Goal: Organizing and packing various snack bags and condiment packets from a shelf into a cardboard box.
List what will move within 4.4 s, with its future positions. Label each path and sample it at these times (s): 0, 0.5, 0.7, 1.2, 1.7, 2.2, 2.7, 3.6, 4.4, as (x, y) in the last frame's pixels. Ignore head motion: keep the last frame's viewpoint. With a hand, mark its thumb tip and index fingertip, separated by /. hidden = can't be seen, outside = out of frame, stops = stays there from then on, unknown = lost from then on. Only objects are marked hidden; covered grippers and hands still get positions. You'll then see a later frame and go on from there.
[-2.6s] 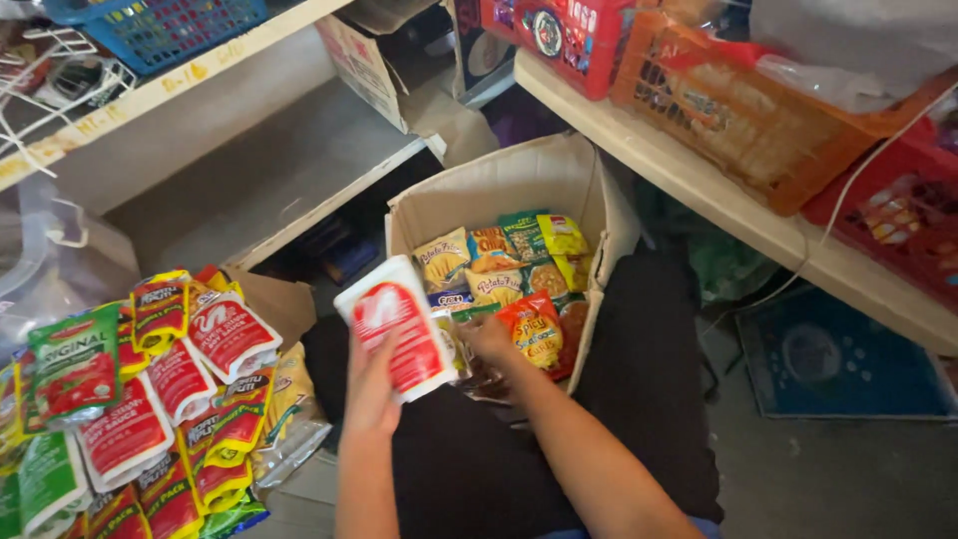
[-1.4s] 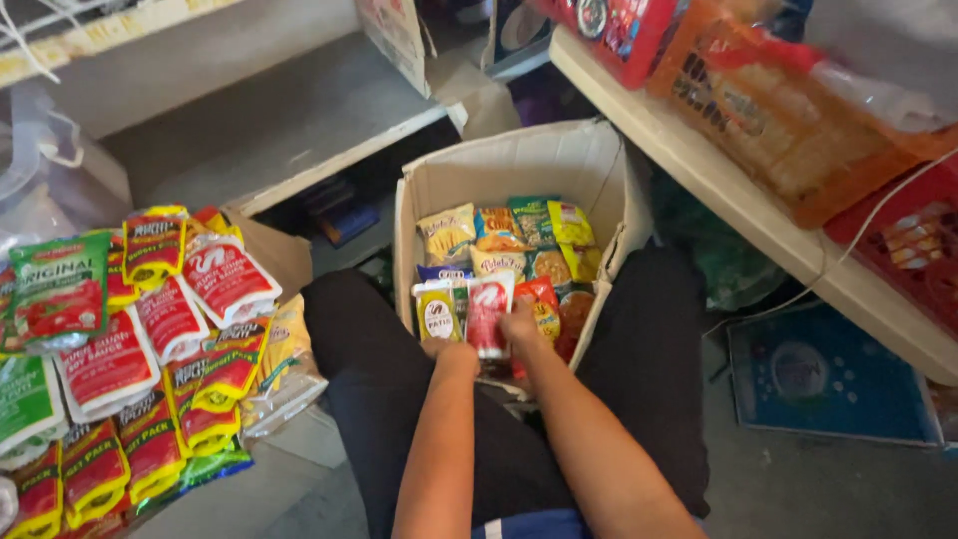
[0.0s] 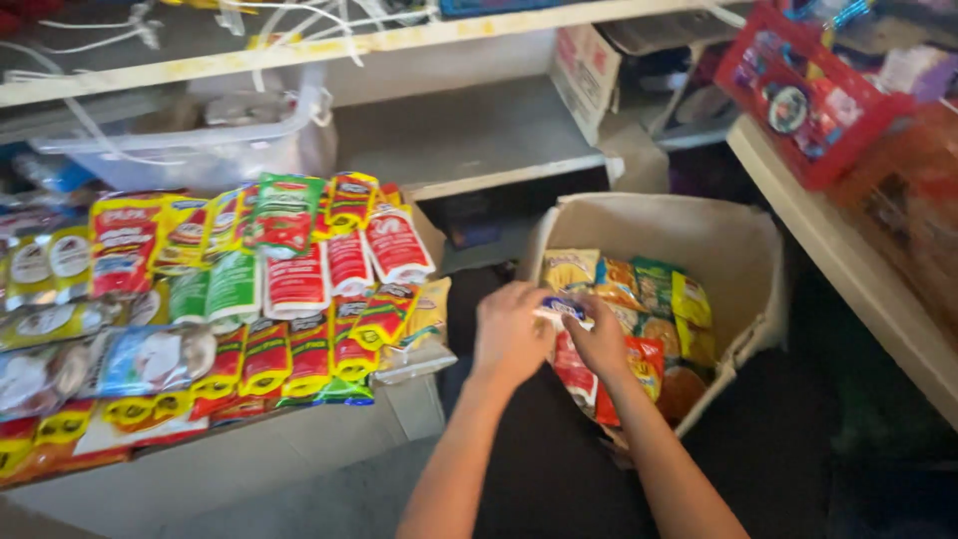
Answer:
blue Coco Mama pouch: (37, 377) (37, 377) (37, 377) (18, 398) (85, 383) (149, 372) (166, 357) (586, 334) (615, 350)
blue Coco Mama pouch: (150, 361) (150, 361) (150, 361) (140, 352) (204, 348) (231, 365) (234, 345) (641, 351) hidden
left hand: (545, 324)/(542, 294) (224, 347)/(159, 374) (221, 360)/(166, 379) (120, 343)/(88, 356) (101, 348)/(98, 361) (179, 363)/(80, 409) (160, 364)/(131, 353) (591, 318)/(586, 307) (616, 365)/(614, 333)
right hand: (567, 321)/(576, 303) (514, 343)/(513, 324) (481, 334)/(480, 320) (217, 384)/(183, 360) (223, 385)/(195, 362) (219, 392)/(217, 311) (280, 370)/(253, 324) (636, 361)/(666, 335) (637, 345)/(625, 355)

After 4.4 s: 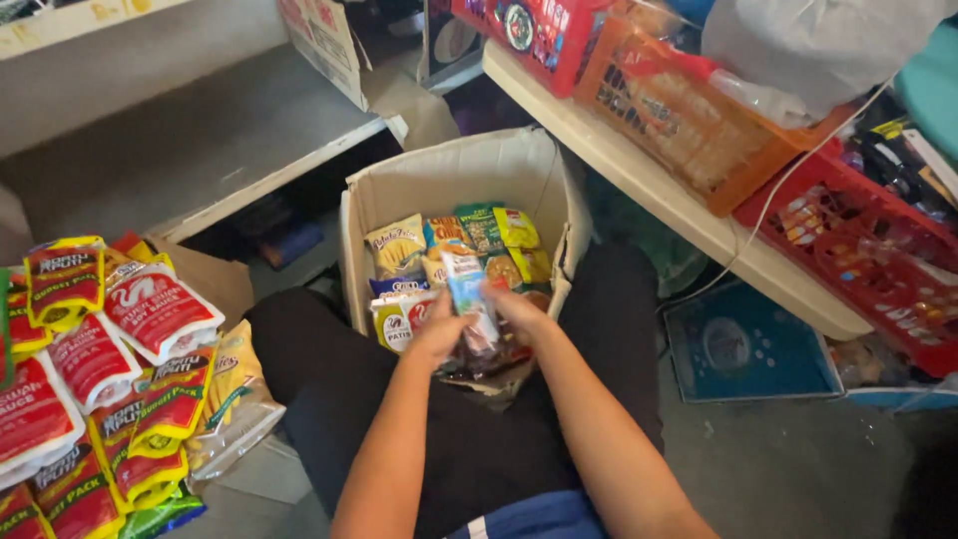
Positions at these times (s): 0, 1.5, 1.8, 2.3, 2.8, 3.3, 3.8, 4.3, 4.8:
blue Coco Mama pouch: (469, 299) (469, 301) (475, 311) (486, 327) stops
blue Coco Mama pouch: hidden (505, 297) (515, 318) stops
green tomato sauce pouch: outside outside outside outside (69, 362) (324, 311) (336, 301) (520, 243) (547, 308)
red and yellow Datu Puti pouch: outside outside outside outside outside outside outside outside (356, 273)
left hand: (471, 316)/(459, 286) (484, 359)/(481, 340) (444, 337)/(444, 305) outside (51, 382)/(35, 382) (56, 388)/(17, 377) outside (29, 427)/(9, 407) (363, 284)/(355, 260)
right hand: (484, 287)/(480, 299) (495, 337)/(491, 328) (443, 310)/(439, 293) (314, 365)/(306, 348) (304, 348)/(299, 336) (305, 304)/(308, 288) (324, 291)/(322, 276) (517, 229)/(515, 222) (533, 310)/(542, 295)

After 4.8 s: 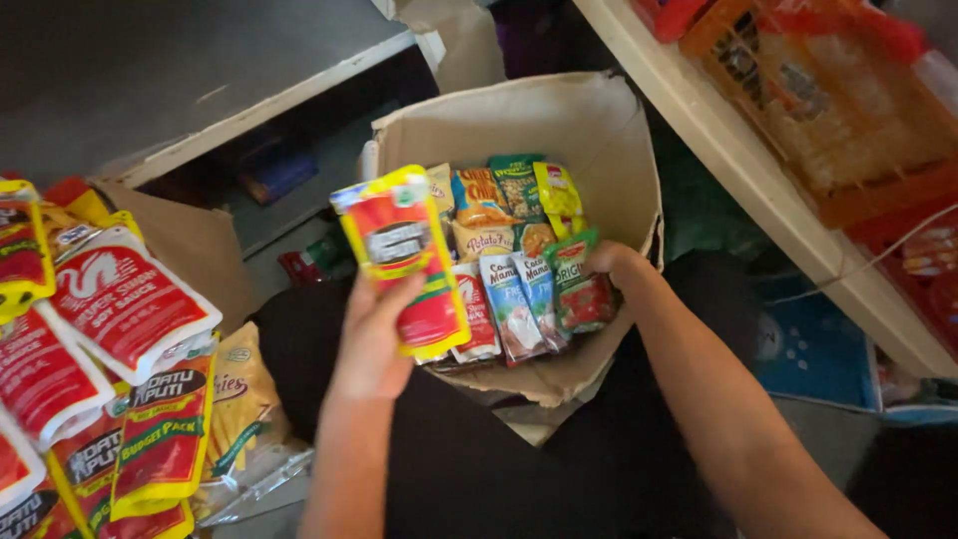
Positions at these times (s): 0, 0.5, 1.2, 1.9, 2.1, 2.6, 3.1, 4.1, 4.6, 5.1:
green tomato sauce pouch: (579, 281) (578, 301) (588, 257) (572, 280) stops
red and yellow Datu Puti pouch: (404, 262) (447, 273) (455, 265) (605, 242) (606, 252) (612, 271) (614, 271) (600, 278) stops
red and yellow Datu Puti pouch: hidden hidden hidden hidden hidden hidden hidden outside outside (33, 315)
red and yellow Datu Puti pouch: (18, 247) (18, 247) (18, 247) (18, 247) (18, 247) (18, 247) (18, 247) (18, 247) (50, 269) (148, 301)
left hand: (416, 279)/(401, 242) (459, 288)/(449, 263) (468, 277)/(458, 256) (516, 305)/(511, 278) (511, 310)/(510, 287) (517, 340)/(518, 305) (506, 330)/(513, 306) (2, 311)/outside (31, 331)/outside (84, 328)/(26, 317)
right hand: (564, 283)/(574, 265) (581, 324)/(572, 249) (578, 323)/(553, 245) (580, 256)/(620, 232) (594, 270)/(609, 244) (579, 302)/(604, 277) (570, 283)/(606, 268) (227, 276)/(219, 272) (59, 300)/(73, 279) (155, 318)/(125, 277)

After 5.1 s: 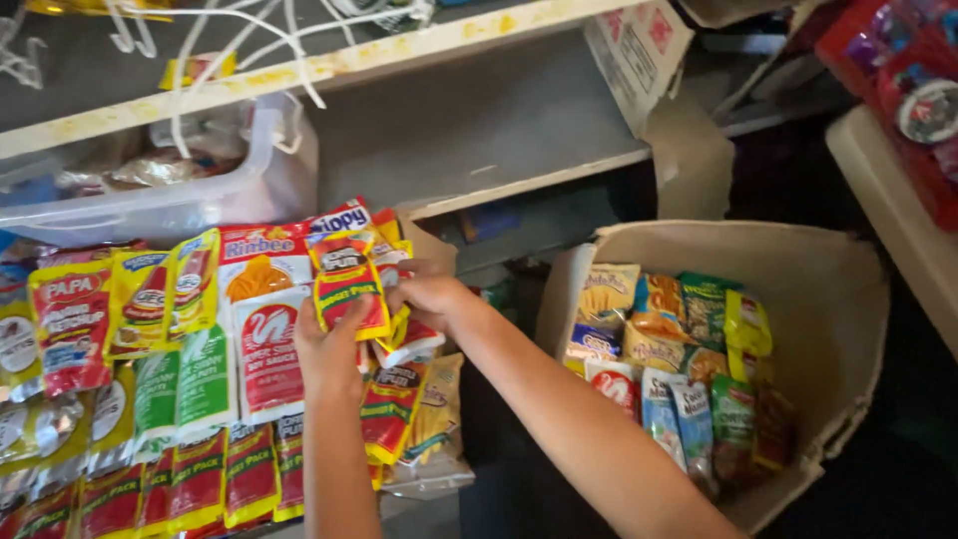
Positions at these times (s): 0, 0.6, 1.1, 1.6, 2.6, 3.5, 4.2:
red and yellow Datu Puti pouch: (349, 284) (578, 323) (593, 304) (588, 314) (583, 312) (597, 316) (597, 316)
red and yellow Datu Puti pouch: (392, 292) (646, 347) (710, 322) (643, 325) (626, 297) (614, 318) (614, 318)
yellow UFC ketchup sachet: (141, 302) (141, 302) (141, 302) (141, 302) (141, 302) (141, 302) (125, 291)
yellow UFC ketchup sachet: (193, 283) (193, 283) (193, 283) (193, 283) (193, 283) (193, 283) (184, 264)
left hand: (366, 301)/(340, 281) (581, 344)/(569, 306) (599, 314)/(588, 294) (598, 336)/(604, 308) (602, 322)/(596, 297) (266, 317)/(242, 298) (193, 360)/(162, 322)
right hand: (392, 305)/(384, 269) (651, 359)/(633, 323) (708, 316)/(710, 308) (648, 327)/(672, 308) (618, 347)/(637, 297) (366, 350)/(356, 314) (223, 322)/(204, 291)

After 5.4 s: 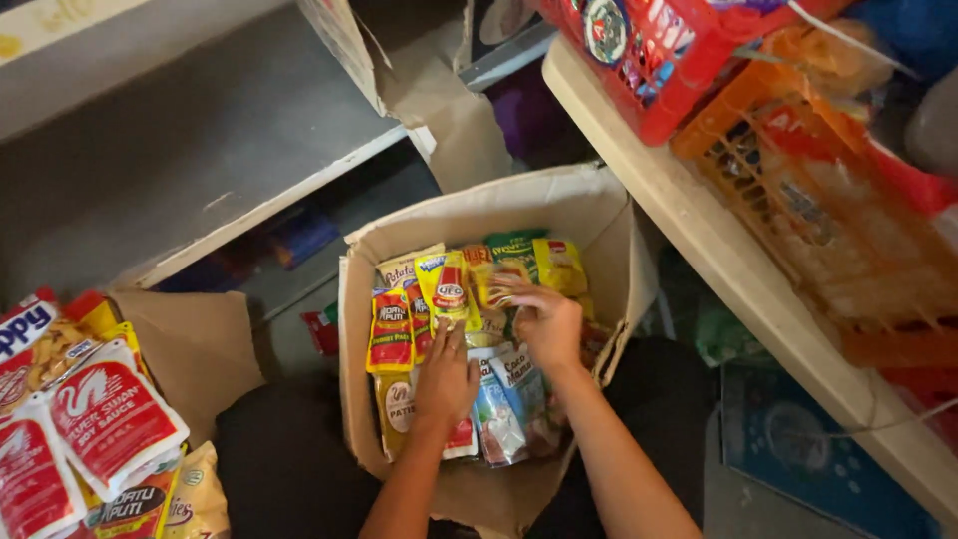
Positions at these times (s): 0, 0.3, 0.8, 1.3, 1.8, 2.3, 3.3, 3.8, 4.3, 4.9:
yellow UFC ketchup sachet: (497, 287) (490, 311) (491, 303) stops
Papa banana ketchup pouch: outside outside outside outside outside outside (410, 346) (554, 298) (529, 299) (523, 302)
yellow Patis fish sauce pouch: outside outside outside outside outside outside (311, 392) (431, 337) (434, 349) (539, 299)
left hand: (474, 361)/(459, 327) (475, 377)/(466, 354) (475, 377)/(464, 341) (355, 401)/(347, 377) outside outside (370, 407)/(339, 358) (458, 357)/(441, 331) (454, 364)/(438, 339) (496, 398)/(472, 334)
right hand: (525, 312)/(516, 299) (503, 354)/(501, 351) (487, 356)/(484, 328) (360, 373)/(356, 357) outside outside (418, 365)/(426, 320) (549, 309)/(550, 284) (529, 305)/(548, 272) (532, 297)/(541, 292)

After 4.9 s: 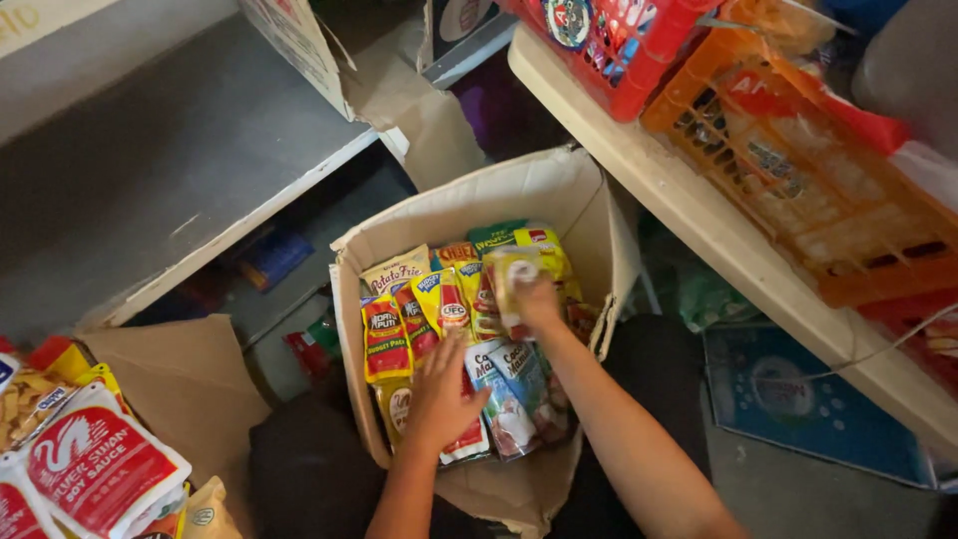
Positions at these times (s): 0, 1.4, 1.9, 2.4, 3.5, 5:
yellow Patis fish sauce pouch: (518, 286) (434, 437) hidden hidden hidden hidden
yellow Patis fish sauce pouch: outside outside outside outside outside (411, 317)
yellow Patis fish sauce pouch: outside outside outside outside outside (569, 276)
left hand: (491, 386)/(459, 327) (118, 466)/(83, 427) outside outside outside (435, 329)/(440, 315)
right hand: (511, 286)/(518, 280) (160, 469)/(129, 429) outside outside outside (546, 291)/(578, 275)

